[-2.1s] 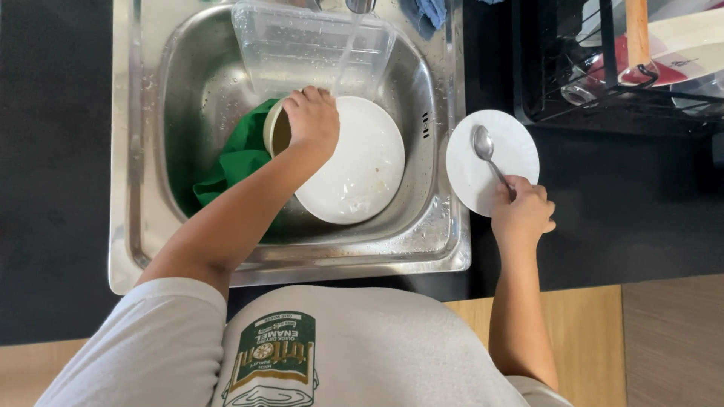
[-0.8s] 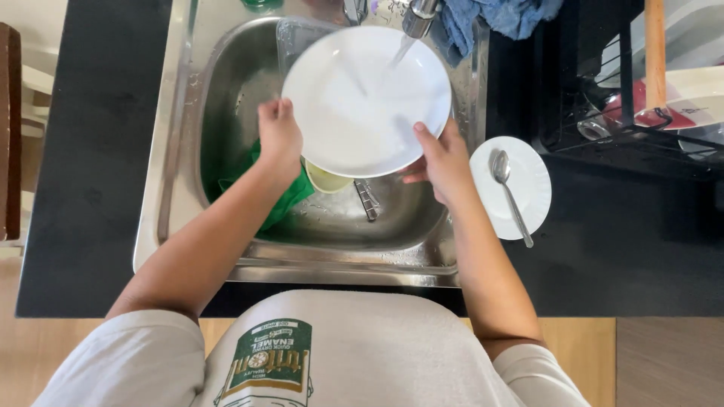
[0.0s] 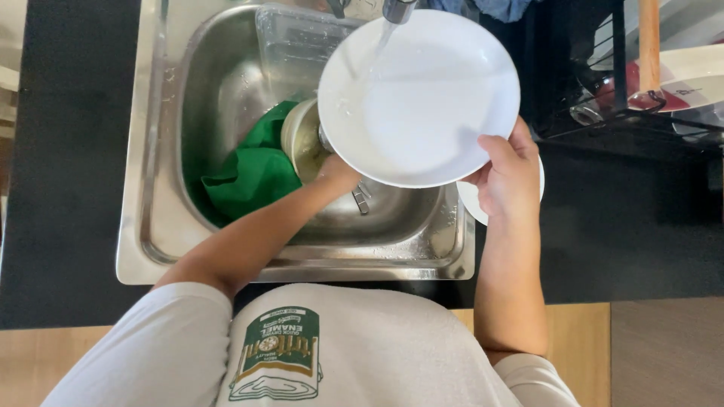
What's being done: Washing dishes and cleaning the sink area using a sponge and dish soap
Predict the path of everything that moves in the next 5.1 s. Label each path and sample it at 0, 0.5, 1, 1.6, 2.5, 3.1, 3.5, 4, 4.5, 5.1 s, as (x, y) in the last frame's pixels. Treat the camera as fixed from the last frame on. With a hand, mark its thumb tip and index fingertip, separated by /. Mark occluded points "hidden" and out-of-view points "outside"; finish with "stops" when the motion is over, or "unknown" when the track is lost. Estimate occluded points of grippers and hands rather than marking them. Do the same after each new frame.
large white plate: (419, 98) (419, 92) (466, 89) (563, 204) (602, 233) stops
bunch of metal spoons: (356, 190) (356, 201) (354, 164) (371, 92) (346, 122) (354, 134) (493, 159) (542, 202) (518, 182) (513, 187)
pale yellow bowl: (310, 141) (310, 141) (310, 141) (310, 141) (310, 141) (310, 141) (327, 140) (329, 139) (357, 125) (383, 112)
thin green food scrap: hidden hidden hidden hidden hidden hidden hidden (321, 146) (354, 144) (356, 168)
left hand: (338, 113)/(341, 127) (366, 155)/(353, 150) (355, 165)/(345, 156) (356, 107)/(358, 122) (341, 130)/(347, 131) (363, 139)/(357, 139) (328, 132)/(311, 103) (286, 126)/(294, 97) (306, 112)/(324, 75) (352, 73)/(385, 52)
right hand: (486, 136)/(494, 105) (478, 140)/(500, 98) (541, 135)/(559, 69) (583, 251)/(591, 222) (631, 282)/(666, 300) (363, 167)/(358, 174) (511, 203)/(500, 194) (547, 234)/(541, 236) (527, 216)/(532, 209) (419, 123)/(460, 89)

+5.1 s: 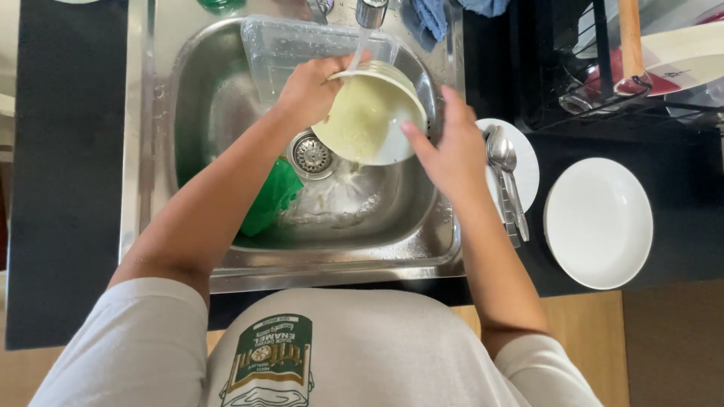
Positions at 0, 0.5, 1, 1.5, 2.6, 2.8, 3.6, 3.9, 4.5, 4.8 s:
pale yellow bowl: (369, 115) (370, 111) (385, 87) (392, 81) (396, 76) (428, 69) (623, 213) (629, 227) stops
green bag: (268, 197) (268, 197) (268, 197) (268, 197) (268, 197) (268, 197) (256, 172) (263, 167) (245, 150) (262, 117)
thin green food scrap: (344, 173) (344, 194) stops
left hand: (337, 79)/(369, 56) (334, 83)/(327, 87) (337, 99)/(325, 98) (328, 108)/(331, 96) (360, 111)/(356, 109) (349, 97)/(352, 86) (299, 196)/(280, 155) (264, 170)/(263, 151) (226, 135)/(226, 119) (263, 89)/(248, 68)
right hand: (405, 124)/(445, 87) (423, 107)/(428, 84) (441, 113)/(457, 69) (435, 107)/(436, 102) (408, 124)/(438, 104) (441, 125)/(479, 100) (618, 266)/(599, 257) (623, 268)/(600, 268) (681, 268)/outside (424, 192)/(465, 169)

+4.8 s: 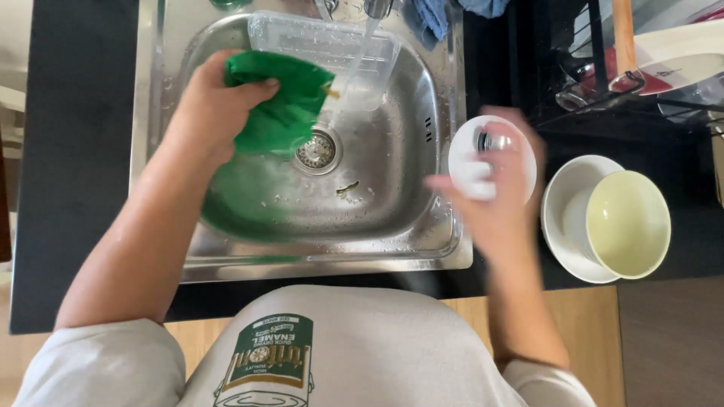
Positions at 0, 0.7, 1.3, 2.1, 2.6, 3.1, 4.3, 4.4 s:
green bag: (281, 102) (319, 98) (293, 85) (381, 67) (366, 88) (371, 75) (356, 87) (355, 76)
left hand: (275, 81)/(261, 61) (338, 56)/(322, 38) (315, 46)/(307, 40) (342, 83)/(348, 67) (360, 75)/(336, 52) (390, 71)/(360, 61) (362, 83)/(353, 68) (360, 82)/(354, 65)
right hand: (430, 182)/(469, 159) (365, 64)/(364, 70) (350, 66)/(355, 68) (410, 92)/(450, 37) (388, 97)/(390, 79) (377, 114)/(375, 97) (370, 93)/(369, 74) (379, 66)/(376, 54)

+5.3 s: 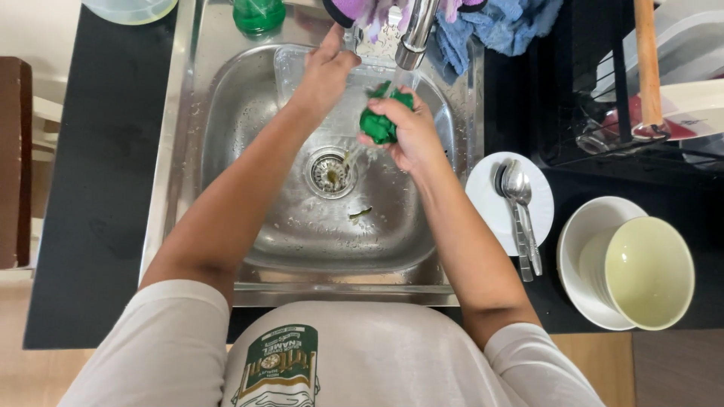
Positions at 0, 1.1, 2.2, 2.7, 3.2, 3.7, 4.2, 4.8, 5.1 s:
green bag: (382, 119) (375, 131) (414, 176) (401, 170) (408, 174) (413, 173) (389, 175) (297, 171) (274, 181)
yellowish food scrap: (331, 176) (331, 176) (331, 176) (333, 177) (334, 177) (335, 177) (322, 149) (121, 136) outside
left hand: (351, 62)/(346, 14) (312, 175)/(319, 170) (360, 207)/(352, 208) (393, 165)/(392, 170) (327, 175)/(342, 168) (332, 182)/(328, 173) (326, 156)/(323, 149) (141, 148)/(137, 138) outside
right hand: (368, 106)/(386, 101) (348, 108)/(374, 138) (415, 160)/(411, 148) (406, 163)/(389, 155) (411, 162)/(404, 156) (416, 163)/(408, 159) (389, 163)/(380, 165) (295, 150)/(299, 150) (279, 160)/(281, 161)

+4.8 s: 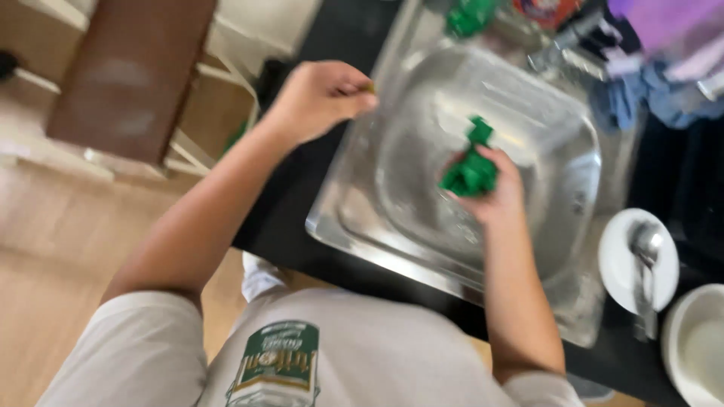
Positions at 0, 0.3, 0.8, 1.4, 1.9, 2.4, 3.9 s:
green bag: (471, 166) (470, 168) (472, 148) outside (260, 48) (260, 48) hidden
yellowish food scrap: (369, 87) (235, 7) (254, 6) hidden hidden hidden hidden
left hand: (374, 102)/(369, 94) (239, 17)/(227, 18) (258, 8)/(250, 10) outside (217, 9)/(224, 14) outside (459, 164)/(459, 139)
right hand: (479, 148)/(477, 149) (485, 152)/(478, 153) (494, 133)/(484, 133) outside (290, 28)/(298, 56) (282, 2)/(292, 13) (532, 220)/(529, 213)

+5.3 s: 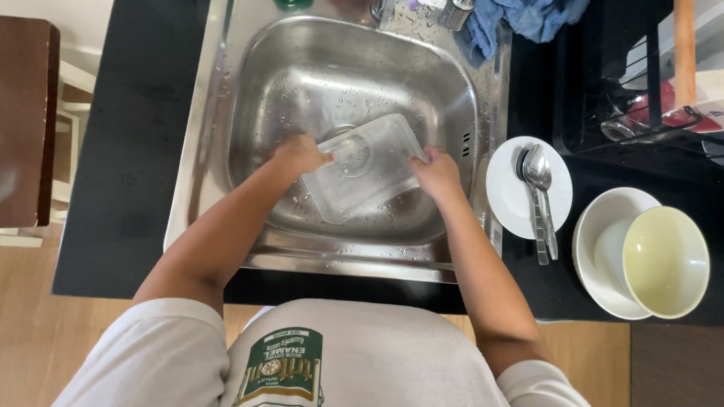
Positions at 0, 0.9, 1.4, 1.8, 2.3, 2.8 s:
clear plastic container: (364, 167) (400, 166) (403, 163) (435, 159) (375, 158) (368, 142)
clear plastic lid: (364, 167) (386, 164) (387, 160) (360, 108) (298, 112) (262, 116)
left hand: (338, 160)/(304, 143) (363, 197)/(369, 179) (354, 197)/(367, 167) (296, 132)/(317, 116) (246, 125)/(256, 106) (247, 162)/(248, 143)
right hand: (410, 158)/(424, 153) (403, 127)/(441, 126) (410, 141)/(445, 118) (434, 133)/(451, 94) (437, 121)/(424, 115) (403, 139)/(412, 131)

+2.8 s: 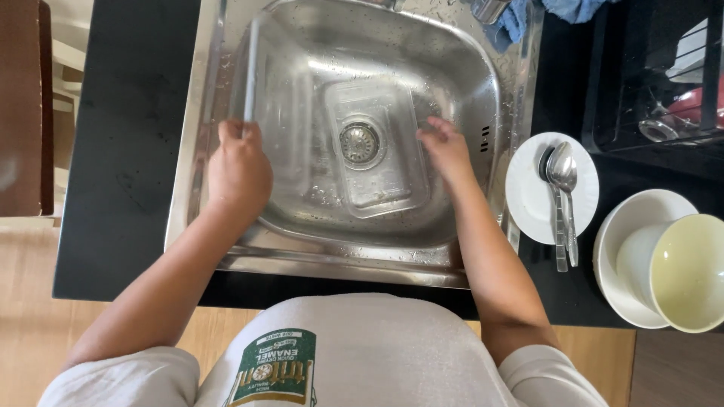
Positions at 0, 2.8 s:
clear plastic lid: (266, 107) (303, 137)
right hand: (417, 132)/(427, 121) (462, 171)/(421, 172)

